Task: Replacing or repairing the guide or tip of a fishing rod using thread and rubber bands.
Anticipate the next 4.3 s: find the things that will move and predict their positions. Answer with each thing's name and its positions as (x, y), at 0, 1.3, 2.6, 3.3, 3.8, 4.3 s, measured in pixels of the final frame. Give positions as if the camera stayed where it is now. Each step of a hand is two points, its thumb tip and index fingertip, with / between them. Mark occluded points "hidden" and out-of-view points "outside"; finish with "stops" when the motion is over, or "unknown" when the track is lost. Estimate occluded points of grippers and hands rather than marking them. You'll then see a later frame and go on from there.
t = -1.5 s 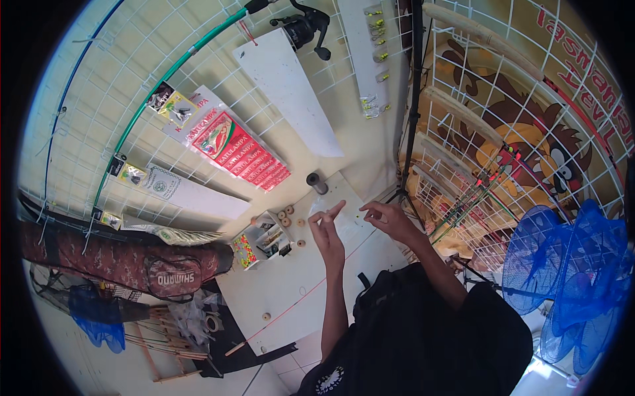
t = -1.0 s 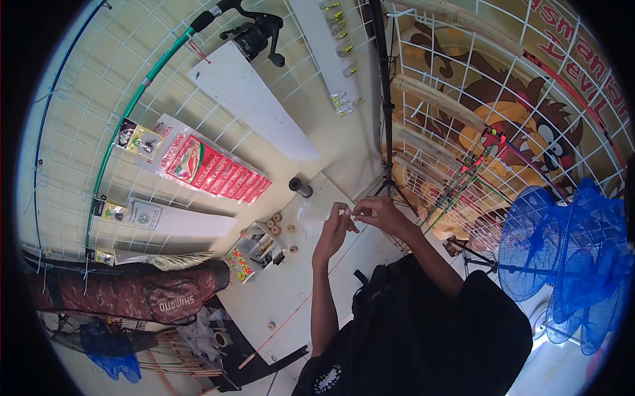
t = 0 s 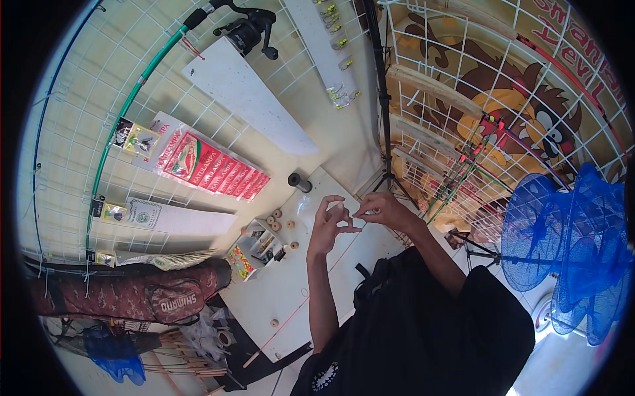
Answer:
small yellow and black rod tip: (352, 216) (353, 202) (373, 194) stops
left hand: (342, 205)/(343, 200) (352, 205)/(350, 200) (316, 192)/(319, 193) (308, 199)/(310, 200) (308, 204)/(309, 204) (307, 209)/(307, 209)
right hand: (362, 219)/(356, 215) (359, 207)/(357, 202) (379, 194)/(378, 192) (378, 198)/(376, 195) (376, 202)/(376, 196) (373, 204)/(377, 198)

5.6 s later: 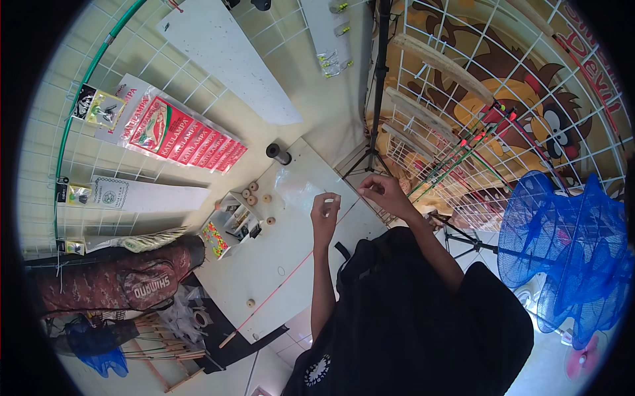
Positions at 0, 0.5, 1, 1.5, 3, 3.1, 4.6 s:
thin red fishing rod with wooden handle: (295, 269) (292, 262) (283, 268) (257, 290) (135, 393) (136, 392) (148, 377)
small yellow and black rod tip: (361, 189) (389, 162) (394, 156) (378, 169) (306, 235) stops
left hand: (341, 201)/(337, 199) (354, 213)/(349, 208) (347, 209)/(345, 209) (330, 208)/(326, 210) (302, 241)/(299, 234) stops
right hand: (360, 194)/(360, 192) (392, 164)/(391, 163) (396, 156)/(395, 154) (386, 172)/(386, 169) (314, 231)/(314, 227) (314, 231)/(314, 227) (312, 235)/(313, 234)

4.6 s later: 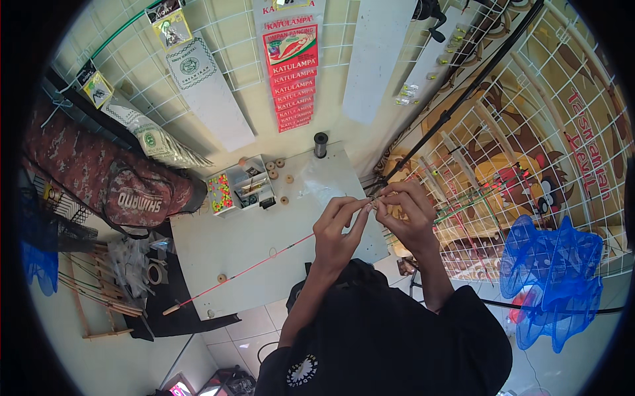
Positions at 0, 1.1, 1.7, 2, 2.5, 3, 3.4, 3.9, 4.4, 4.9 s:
left hand: (367, 209)/(367, 200) (366, 199)/(363, 196) (359, 184)/(355, 185) (365, 183)/(362, 184) (364, 189)/(364, 191) (361, 190)/(361, 190) (360, 190)/(360, 185) (367, 211)/(361, 199) (366, 213)/(356, 204) (364, 208)/(355, 200)
right hand: (378, 205)/(387, 202) (376, 207)/(382, 200) (383, 200)/(384, 193) (379, 206)/(377, 195) (376, 196)/(376, 189) (371, 200)/(371, 192) (372, 202)/(373, 196) (374, 208)/(373, 200) stops

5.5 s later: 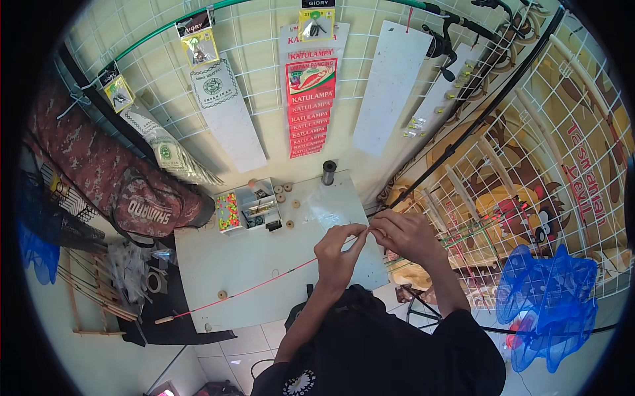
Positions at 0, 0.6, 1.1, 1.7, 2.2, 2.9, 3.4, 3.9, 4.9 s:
thin red fishing rod with wooden handle: (295, 268) (297, 266) (300, 266) (299, 263) (304, 261) (293, 271) (315, 244) (303, 244) (298, 246)
small yellow and black rod tip: hidden hidden hidden hidden hidden hidden hidden (418, 170) (411, 158)
left hand: (365, 233)/(361, 228) (365, 233)/(364, 226) (363, 230)/(361, 220) (354, 232)/(366, 223) (350, 226)/(357, 216) (342, 240)/(338, 237) (310, 235)/(307, 233) (283, 244)/(280, 244) (269, 257)/(266, 260)
right hand: (376, 233)/(378, 226) (376, 232)/(379, 225) (379, 229)/(381, 223) (387, 221)/(392, 214) (381, 223)/(386, 217) (367, 237)/(373, 232) (335, 246)/(333, 233) (334, 225)/(327, 226) (337, 222)/(328, 218)

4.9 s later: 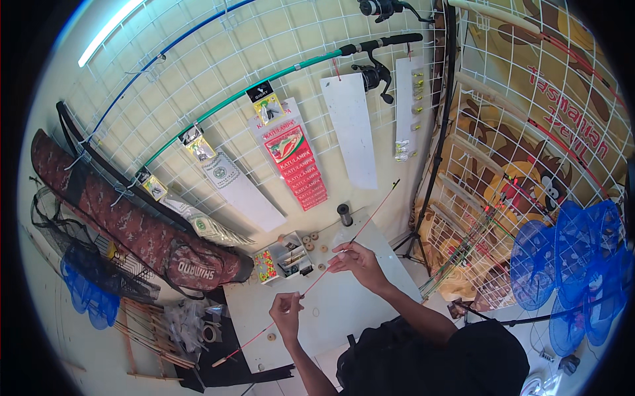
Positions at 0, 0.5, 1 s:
thin red fishing rod with wooden handle: (316, 280) (313, 278) (302, 277)
small yellow and black rod tip: (396, 182) (390, 181) (381, 166)
left hand: (297, 294)/(295, 297) (289, 292)/(289, 297) (288, 294)/(284, 291)
right hand: (341, 254)/(335, 253) (339, 250)/(332, 250) (330, 241)/(325, 242)

